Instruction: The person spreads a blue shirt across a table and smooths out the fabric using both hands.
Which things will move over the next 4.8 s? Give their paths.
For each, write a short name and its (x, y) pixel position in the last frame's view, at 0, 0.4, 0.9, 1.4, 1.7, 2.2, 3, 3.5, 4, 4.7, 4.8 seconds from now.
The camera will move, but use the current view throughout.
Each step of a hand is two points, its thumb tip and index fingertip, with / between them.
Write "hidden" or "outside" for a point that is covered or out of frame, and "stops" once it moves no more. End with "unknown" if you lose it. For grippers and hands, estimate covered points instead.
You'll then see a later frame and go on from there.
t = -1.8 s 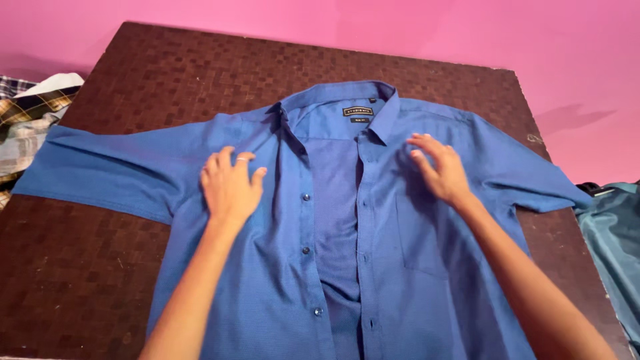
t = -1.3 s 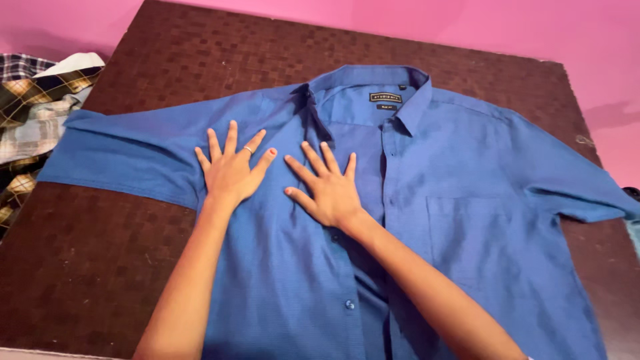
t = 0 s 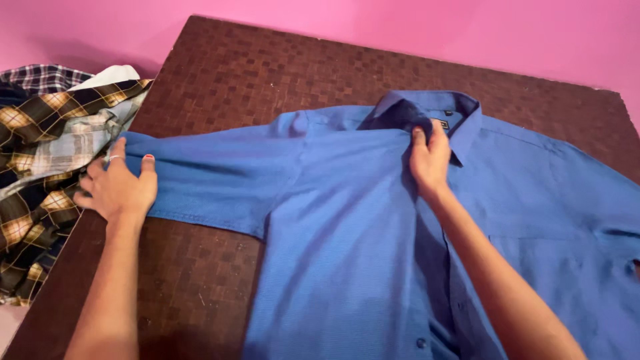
blue button-up shirt: (430, 250) (436, 248) (438, 238) (436, 237) (438, 256) (430, 265) (416, 248) (416, 267) (427, 290) (430, 301) (430, 304)
left hand: (152, 158)/(124, 141) (198, 140)/(185, 113) (193, 107)/(182, 110) (307, 152)/(282, 108) (437, 267)/(424, 218) (482, 325)/(465, 264) (460, 258)/(446, 208) (452, 292)/(434, 258) (461, 357)/(439, 296) (384, 320)/(358, 266) (384, 326)/(357, 274)
right hand: (416, 126)/(416, 122) (381, 145)/(403, 112) (438, 92)/(439, 74) (424, 149)/(430, 107) (444, 219)/(455, 172) (513, 291)/(529, 248) (489, 237)/(506, 197) (512, 268)/(518, 237) (523, 302)/(532, 278) (479, 294)/(493, 261) (454, 301)/(465, 258)

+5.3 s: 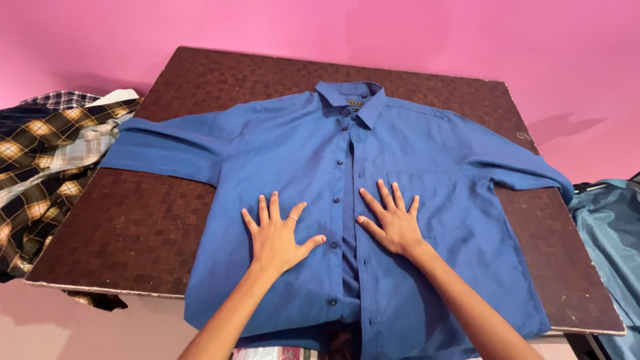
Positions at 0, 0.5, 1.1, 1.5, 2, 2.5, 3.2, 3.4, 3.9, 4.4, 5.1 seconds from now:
blue button-up shirt: (348, 212) (346, 216) (347, 228) (352, 231) (344, 227) (333, 223) (330, 216) (329, 216) (338, 215) (341, 219) (352, 230)
left hand: (323, 238)/(300, 201) (343, 224)/(332, 189) (345, 242)/(334, 203) (383, 220)/(370, 194) (421, 213)/(411, 184) (412, 207)/(403, 179) (409, 203)/(400, 177) (409, 202)/(401, 175) (415, 203)/(406, 176) (417, 204)/(408, 178) (401, 209)/(390, 183)
right hand: (360, 221)/(364, 191) (361, 204)/(372, 174) (362, 218)/(374, 185) (436, 199)/(448, 179) (535, 209)/(555, 197) (559, 200)/(572, 183) outside outside (547, 207)/(544, 188) (603, 227)/(599, 218) (431, 203)/(433, 188)

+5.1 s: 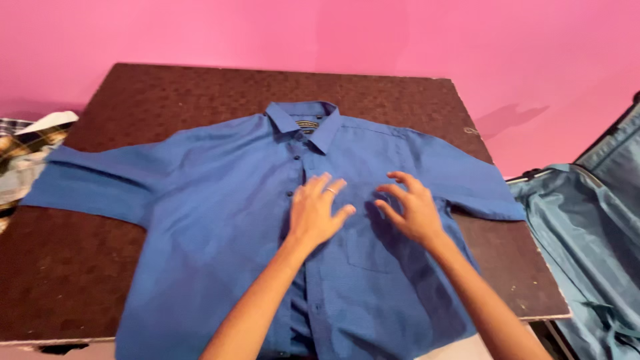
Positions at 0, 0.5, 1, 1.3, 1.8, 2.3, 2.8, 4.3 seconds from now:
blue button-up shirt: (305, 238) (302, 242) (302, 249) (304, 242) (304, 215) (298, 202) (298, 208) (295, 198)
left hand: (351, 213)/(340, 187) (288, 228)/(267, 195) (300, 204)/(279, 181) (312, 181)/(298, 159) (299, 147)/(291, 136) (294, 151)/(293, 130) (296, 150)/(292, 127) (291, 134)/(289, 134)
right hand: (378, 205)/(380, 190) (355, 210)/(359, 183) (344, 201)/(348, 182) (330, 166)/(335, 147) (328, 142)/(332, 130) (304, 150)/(296, 126) (299, 148)/(298, 125) (301, 144)/(317, 128)

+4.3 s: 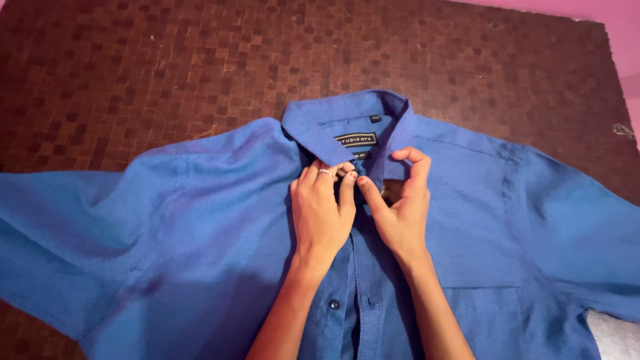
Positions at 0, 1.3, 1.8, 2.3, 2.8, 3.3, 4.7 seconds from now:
blue button-up shirt: (352, 300) (348, 301) (349, 299) (347, 299) (350, 302) (343, 306) (345, 312)
left hand: (352, 174)/(348, 170) (354, 174)/(354, 165) (354, 174)/(353, 161) (324, 152)/(316, 154) (233, 154)/(219, 125) (269, 170)/(282, 161) (265, 154)/(244, 164)
right hand: (364, 181)/(397, 159) (373, 176)/(409, 136) (378, 178)/(383, 155) (437, 161)/(452, 170) (514, 185)/(527, 175) (461, 194)/(458, 167) (476, 165)/(490, 193)

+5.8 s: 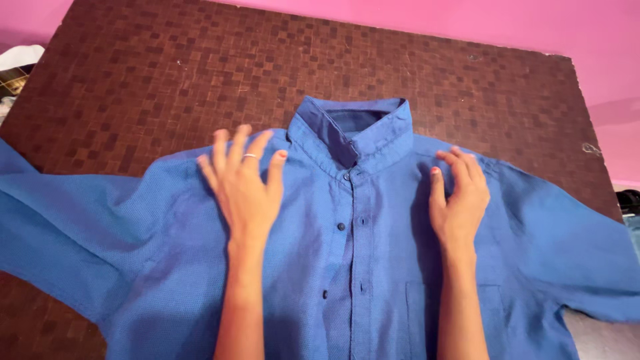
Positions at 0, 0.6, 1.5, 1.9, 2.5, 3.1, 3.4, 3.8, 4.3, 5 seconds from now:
blue button-up shirt: (345, 290) (341, 325) (349, 324) (341, 319) (353, 323) (356, 334) (358, 342) (358, 341) (358, 345) (356, 327)
left hand: (283, 157)/(268, 140) (278, 192)/(248, 163) (433, 183)/(399, 150) (414, 133)/(392, 115) (482, 287)/(467, 229) (357, 276)/(333, 222) (303, 278)/(273, 228) (296, 282)/(259, 233) (385, 280)/(362, 229) (471, 293)/(447, 243)
right hand: (434, 172)/(442, 156) (426, 207)/(448, 180) (571, 249)/(565, 231) (598, 240)/(604, 243) (500, 271)/(516, 235) (571, 279)/(616, 253) (462, 262)/(485, 229) (457, 277)/(478, 238) (493, 282)/(520, 245) (485, 273)/(508, 243)

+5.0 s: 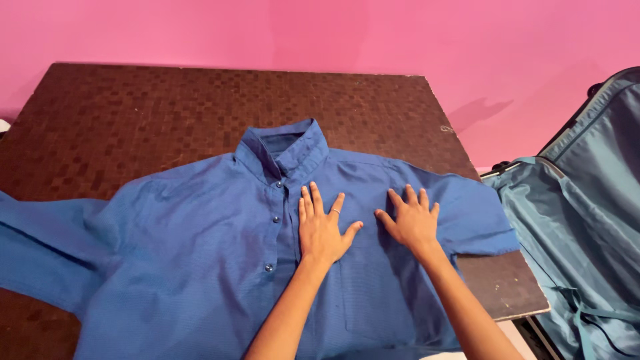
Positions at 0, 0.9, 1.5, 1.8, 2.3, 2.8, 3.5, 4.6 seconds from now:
blue button-up shirt: (290, 275) (288, 272) (285, 274) (286, 277) (284, 272) (280, 261) (278, 258) (302, 276)
left hand: (362, 221)/(340, 191) (363, 227)/(333, 187) (361, 229)/(333, 191) (354, 230)/(333, 191) (349, 223)/(329, 193) (323, 137)/(300, 106) (300, 140)/(297, 120) (224, 225)/(201, 198)
right hand: (378, 212)/(390, 188) (337, 185)/(348, 158) (449, 189)/(468, 175) (347, 218)/(346, 192) (339, 200)/(345, 171) (334, 194)/(342, 166) (336, 195)/(342, 167) (215, 220)/(205, 194)

